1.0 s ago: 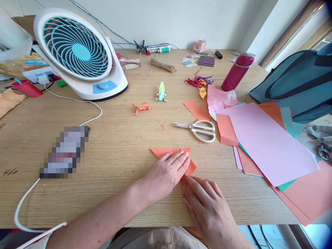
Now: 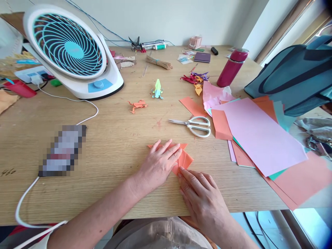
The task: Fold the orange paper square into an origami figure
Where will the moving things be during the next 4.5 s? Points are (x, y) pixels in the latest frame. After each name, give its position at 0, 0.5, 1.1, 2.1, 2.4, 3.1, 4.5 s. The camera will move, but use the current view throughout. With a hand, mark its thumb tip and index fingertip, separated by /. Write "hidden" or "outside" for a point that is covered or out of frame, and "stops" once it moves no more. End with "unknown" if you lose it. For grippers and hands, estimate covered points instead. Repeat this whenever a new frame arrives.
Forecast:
left hand: (173, 161)/(182, 150) (176, 162)/(181, 152) (179, 161)/(179, 147) (181, 162)/(179, 148) (181, 164)/(181, 148) stops
right hand: (185, 189)/(177, 179) (185, 189)/(176, 179) (185, 189)/(176, 178) (200, 155)/(186, 155) (200, 155)/(183, 153) (205, 158)/(187, 156) (208, 159)/(196, 164)

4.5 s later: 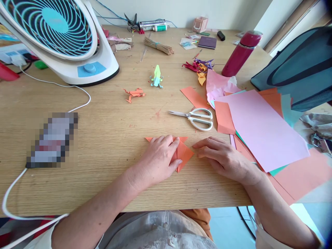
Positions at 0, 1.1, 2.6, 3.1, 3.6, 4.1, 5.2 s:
folded orange origami paper: (181, 151) (179, 152) (179, 150) (176, 156) (170, 161) (171, 162) (173, 162)
left hand: (179, 160)/(180, 141) (179, 163)/(180, 141) (177, 153)/(179, 136) (179, 154)/(179, 136) (174, 158)/(178, 136) (177, 148)/(172, 137) (174, 148)/(165, 114)
right hand: (208, 153)/(196, 158) (196, 154)/(184, 149) (198, 151)/(192, 151) (191, 158)/(182, 156) (184, 164)/(178, 159) stops

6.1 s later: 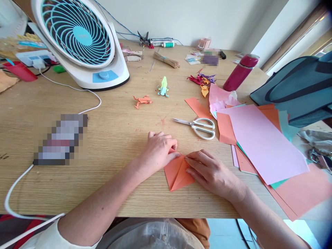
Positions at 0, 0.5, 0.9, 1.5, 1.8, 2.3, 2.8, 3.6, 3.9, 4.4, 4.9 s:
folded orange origami paper: (177, 172) (177, 172) (178, 173) (179, 174) (182, 174) stops
left hand: (179, 153)/(172, 153) (177, 152)/(173, 153) (182, 155)/(173, 152) (179, 152)/(177, 154) (176, 151)/(176, 158) (176, 160)/(177, 167) (176, 175)/(180, 175) (177, 179)/(180, 179) (177, 182)/(180, 179) (176, 187)/(182, 184) (174, 188)/(182, 183)
right hand: (190, 169)/(184, 163) (190, 170)/(185, 164) (189, 170)/(186, 164) (190, 169)/(185, 166) (191, 168)/(185, 165) (190, 168)/(184, 164) (194, 168)/(187, 166) (194, 182)/(184, 173) (194, 179)/(183, 168) (195, 184)/(184, 178) (194, 184)/(184, 179)

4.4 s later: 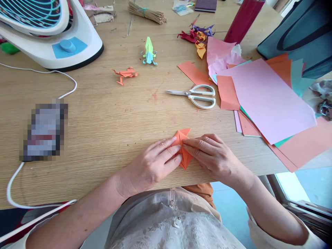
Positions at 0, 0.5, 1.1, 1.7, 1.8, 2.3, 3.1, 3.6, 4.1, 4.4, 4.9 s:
left hand: (175, 160)/(182, 157) (174, 162)/(182, 156) (174, 163)/(184, 158) (173, 164)/(185, 160) (173, 165)/(185, 160) (174, 164)/(184, 159) (170, 159)/(182, 153) (164, 153)/(178, 145) (165, 148)/(178, 139) (167, 146)/(178, 137) (166, 145)/(178, 135)
right hand: (195, 155)/(183, 151) (195, 155)/(183, 152) (197, 162)/(184, 158) (198, 169)/(187, 161) (199, 170)/(186, 163) (200, 174)/(186, 167) (195, 178)/(185, 170) stops

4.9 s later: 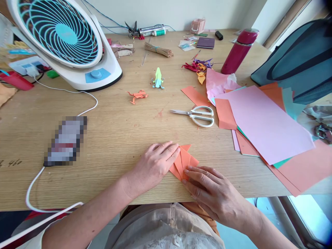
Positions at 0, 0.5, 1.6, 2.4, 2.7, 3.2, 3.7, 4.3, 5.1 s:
left hand: (168, 159)/(180, 150) (173, 160)/(182, 150) (179, 179)/(182, 160) (181, 191)/(187, 164) (176, 162)/(178, 150) (181, 149)/(177, 156) (182, 148)/(180, 148) (182, 162)/(183, 158) (180, 167)/(184, 156)
right hand: (196, 194)/(186, 186) (195, 194)/(184, 185) (195, 195)/(185, 186) (195, 194)/(183, 184) (195, 193)/(183, 184) (196, 195)/(183, 185) (194, 195)/(185, 185) (195, 194)/(184, 185) (185, 174)/(177, 165)

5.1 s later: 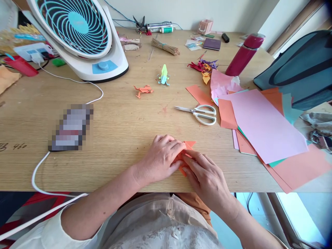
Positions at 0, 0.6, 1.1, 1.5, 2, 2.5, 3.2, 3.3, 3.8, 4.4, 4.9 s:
folded orange origami paper: (184, 154) (181, 155) (182, 155) (180, 156) (180, 157) (181, 156) (185, 157) (188, 159) (202, 125) (178, 132) (178, 136)
left hand: (182, 160)/(186, 150) (175, 148)/(183, 146) (169, 152)/(182, 146) (169, 152)/(182, 148) (163, 156)/(178, 153) (155, 162)/(172, 156) (181, 153)/(181, 152) (183, 151)/(183, 151) (205, 117)/(202, 110) (184, 122)/(175, 127) (179, 125)/(170, 130)
right hand: (186, 166)/(179, 157) (187, 166)/(179, 157) (187, 166)/(179, 158) (187, 166)/(179, 159) (187, 166)/(179, 158) (188, 166)/(179, 159) (190, 170)/(180, 167) (195, 170)/(185, 167) (211, 116)/(206, 121) (180, 117)/(185, 125) (181, 120)/(184, 127)

